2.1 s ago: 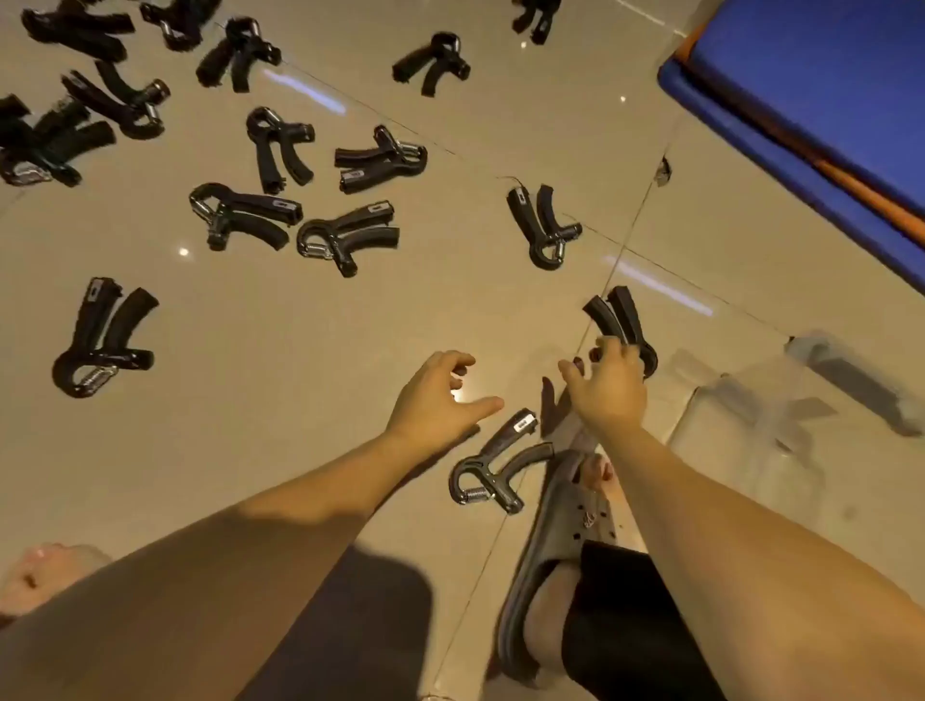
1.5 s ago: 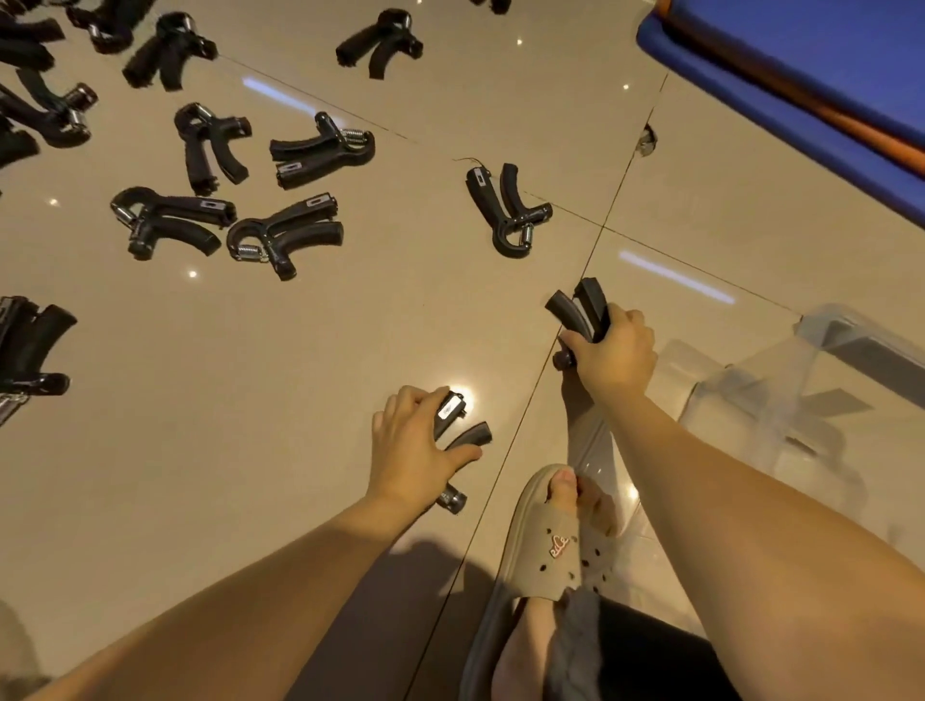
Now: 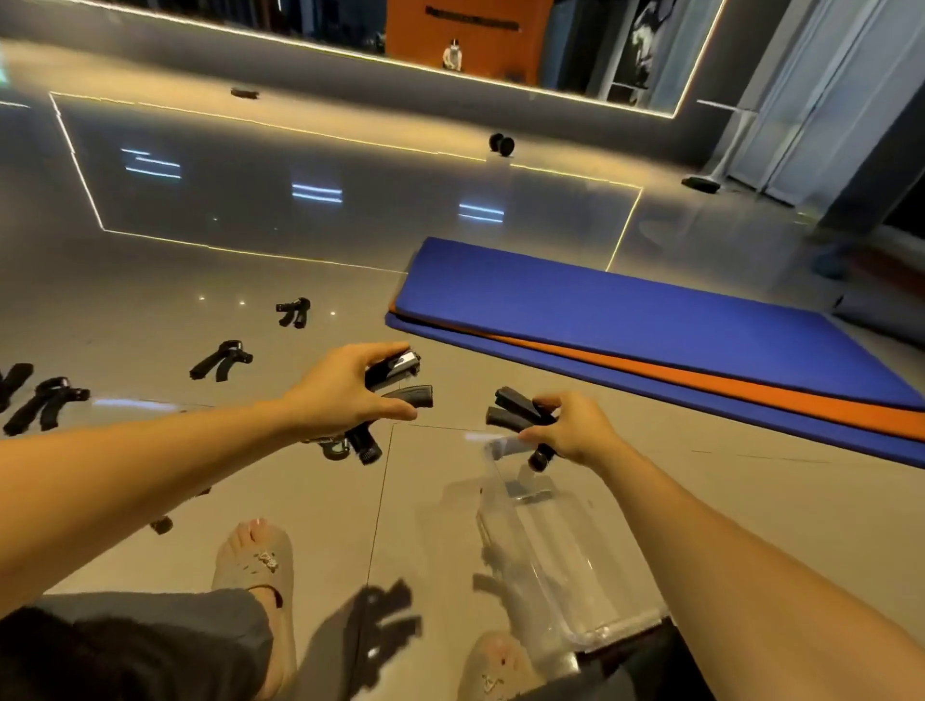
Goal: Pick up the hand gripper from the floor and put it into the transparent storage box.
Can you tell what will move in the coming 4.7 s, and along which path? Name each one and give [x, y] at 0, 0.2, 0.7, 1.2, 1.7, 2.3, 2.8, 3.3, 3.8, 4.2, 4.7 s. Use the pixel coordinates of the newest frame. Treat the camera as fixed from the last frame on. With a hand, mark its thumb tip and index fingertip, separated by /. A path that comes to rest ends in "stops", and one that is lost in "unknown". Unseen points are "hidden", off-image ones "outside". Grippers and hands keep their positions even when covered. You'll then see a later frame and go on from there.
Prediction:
black hand gripper: [530, 425] [561, 468] [512, 463] [450, 417] [460, 447] [469, 434] [480, 455] [480, 458] [474, 417] stops
black hand gripper: [373, 403] [417, 419] [434, 414] [408, 401] [410, 393] [442, 376] [442, 376] [442, 379] [449, 367] [450, 370] [481, 352]
transparent storage box: [567, 556] [567, 556] [553, 527] [496, 467] [496, 462] [511, 479] [507, 490] stops
left hand: [414, 411]/[408, 343] [449, 434]/[449, 376] [458, 429]/[461, 383] [431, 415]/[433, 376] [431, 404]/[421, 366] [459, 390]/[464, 357] [460, 391]/[466, 358] [460, 393]/[462, 361] [470, 380]/[479, 346] [472, 384]/[484, 346] [455, 348]/[442, 325]
right hand: [516, 434]/[525, 407] [551, 479]/[556, 457] [503, 472]/[510, 451] [440, 424]/[448, 409] [450, 452]/[457, 435] [460, 434]/[469, 422] [480, 460]/[476, 437] [474, 461]/[483, 442] [479, 352]/[475, 360] [477, 355]/[474, 361] [521, 358]/[514, 367]

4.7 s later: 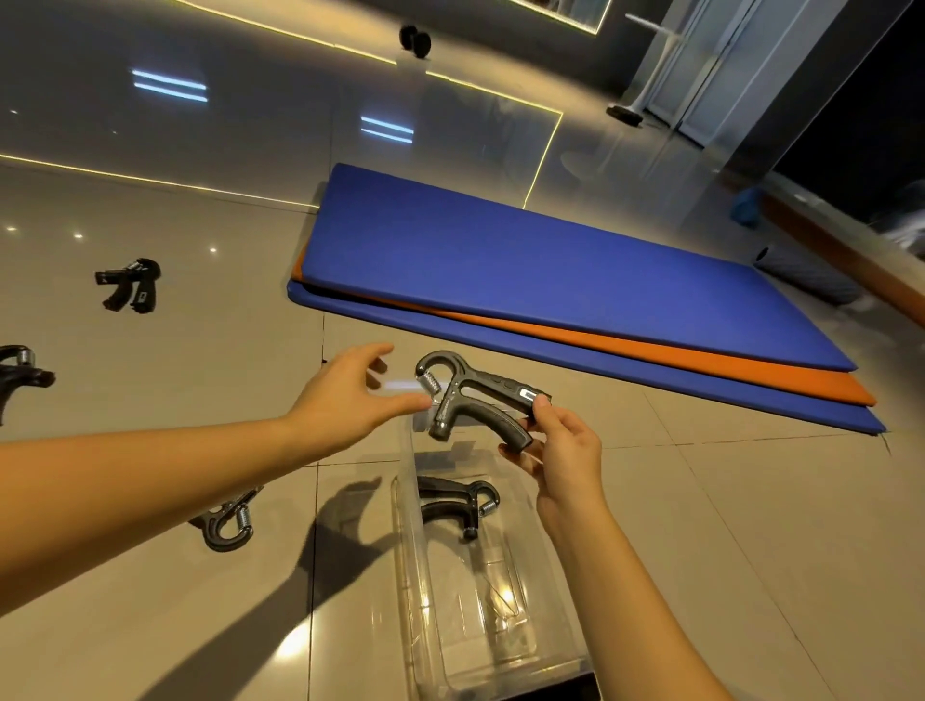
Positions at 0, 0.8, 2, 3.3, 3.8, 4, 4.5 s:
black hand gripper: [474, 399] [446, 452] [464, 488] [471, 560] [474, 563] [470, 571] [470, 571]
left hand: [430, 395]/[398, 343] [422, 416]/[444, 398] [444, 516]/[451, 438] [441, 502]/[435, 423] [408, 527]/[414, 434] [344, 543]/[357, 432] outside
right hand: [535, 401]/[521, 411] [489, 393]/[480, 396] [476, 517]/[484, 455] [479, 596]/[489, 548] [484, 570]/[499, 522] [476, 511]/[492, 468] [238, 527]/[267, 472]

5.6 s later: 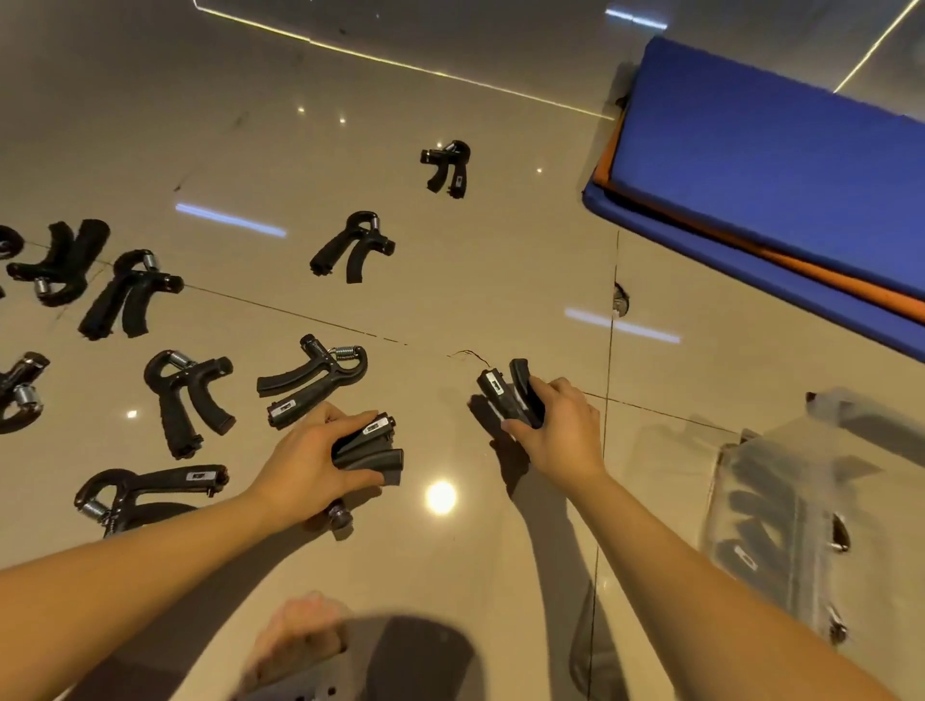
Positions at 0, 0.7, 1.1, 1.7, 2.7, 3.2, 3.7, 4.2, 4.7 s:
black hand gripper: [520, 403] outside outside [845, 645] [825, 688] stops
black hand gripper: [351, 463] [891, 529] outside [842, 547] [838, 536] [877, 545] [922, 564] outside outside
left hand: [385, 478]/[377, 410] outside outside [901, 597]/[919, 495] [892, 578]/[897, 483] [922, 587]/outside outside outside [923, 504]/outside
right hand: [503, 420]/[524, 384] outside outside [791, 658]/[787, 576] [798, 643]/[792, 595] [874, 588]/[871, 530] outside outside outside

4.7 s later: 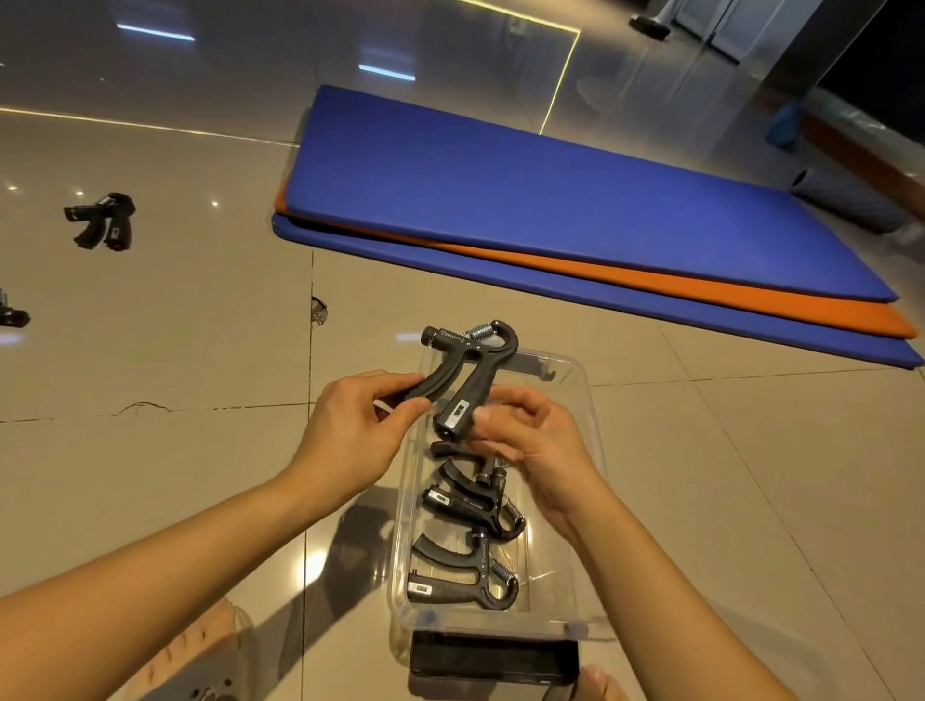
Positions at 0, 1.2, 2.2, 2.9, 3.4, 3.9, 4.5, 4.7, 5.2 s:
black hand gripper: [460, 374] [472, 466] [463, 570] stops
left hand: [426, 399]/[434, 372] [440, 446]/[460, 417] [420, 523]/[432, 391] [420, 521]/[425, 394] [261, 488]/[272, 356] unknown
right hand: [477, 413]/[488, 391] [485, 509]/[499, 406] [475, 596]/[479, 522] [475, 591]/[482, 516] [427, 481]/[455, 413] outside outside outside outside

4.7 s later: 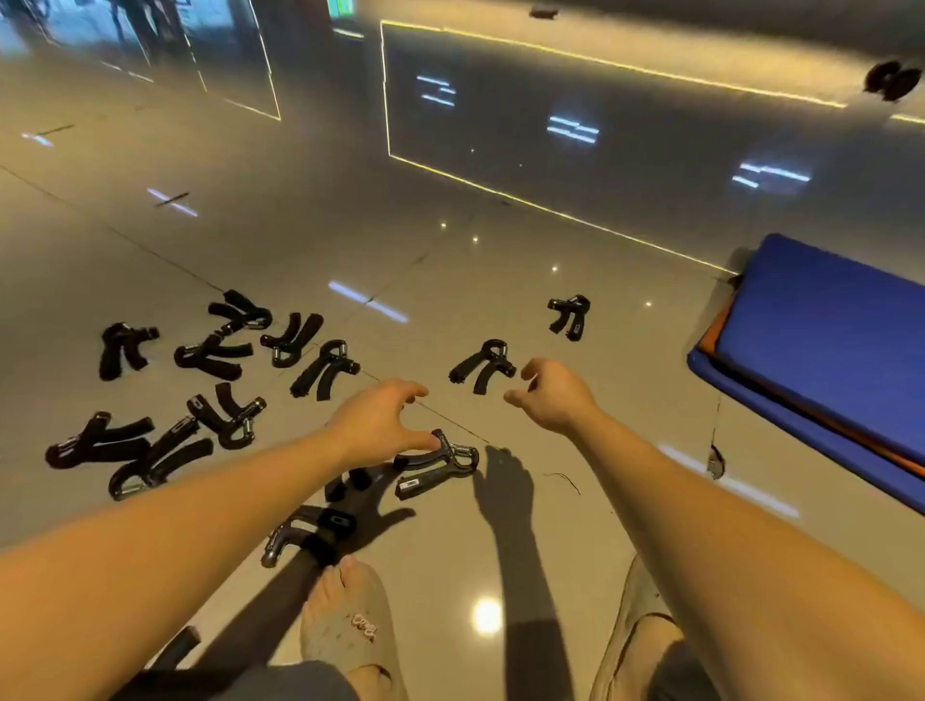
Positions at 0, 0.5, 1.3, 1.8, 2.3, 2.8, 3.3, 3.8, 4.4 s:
black hand gripper: [437, 464] [440, 455] [420, 404] [449, 403] [521, 399] hidden hidden hidden outside
black hand gripper: [483, 366] [483, 366] [497, 383] [518, 454] [656, 465] hidden hidden hidden hidden
left hand: [443, 439]/[429, 387] [443, 480]/[427, 425] [425, 425]/[410, 396] [451, 431]/[437, 393] [511, 444]/[498, 374] outside unknown
right hand: [504, 390]/[522, 374] [489, 381]/[501, 362] [480, 383]/[518, 363] [506, 435]/[523, 422] [623, 422]/[651, 411] unknown

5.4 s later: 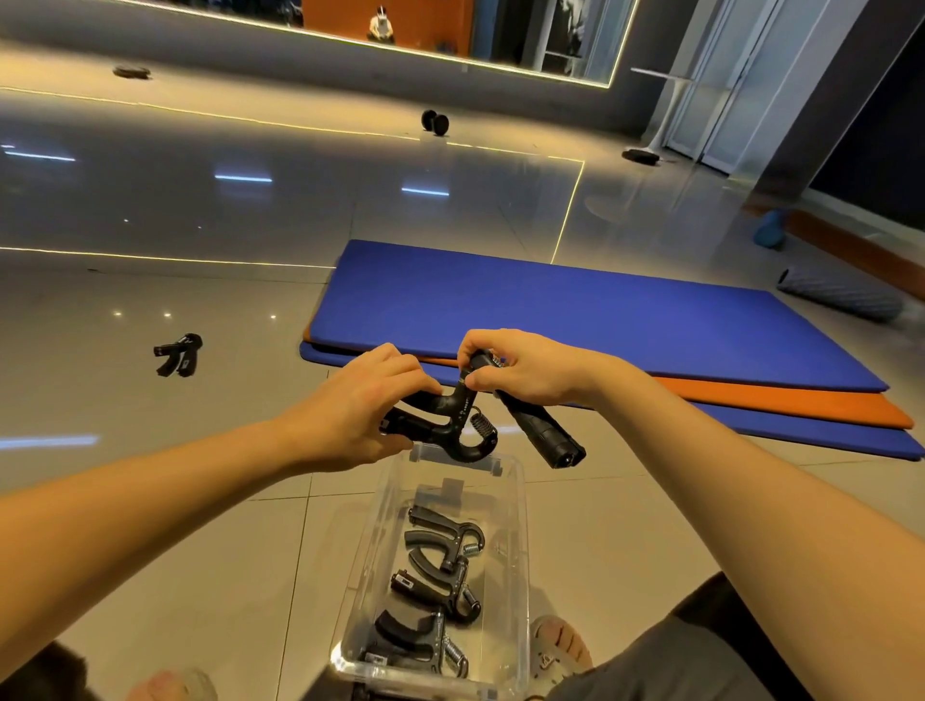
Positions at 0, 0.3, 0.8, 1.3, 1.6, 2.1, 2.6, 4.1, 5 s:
black hand gripper: [445, 421] [450, 401] [445, 384] [423, 374] [426, 376] [447, 482] [453, 522] [447, 526] [447, 526]
black hand gripper: [523, 411] [528, 408] [527, 395] [518, 395] [526, 394] [546, 468] [549, 479] [497, 417] [466, 474]
left hand: [417, 439]/[442, 388] [436, 377]/[427, 331] [430, 355]/[425, 366] [411, 367]/[404, 371] [413, 381]/[404, 350] [434, 490]/[442, 443] [443, 519]/[460, 485] [488, 440]/[488, 401] [457, 491]/[459, 440]
right hand: [462, 378]/[460, 370] [469, 371]/[467, 361] [472, 361]/[470, 348] [461, 360]/[459, 340] [471, 367]/[471, 337] [499, 443]/[512, 417] [503, 456]/[514, 428] [494, 368]/[514, 366] [501, 459]/[501, 473]

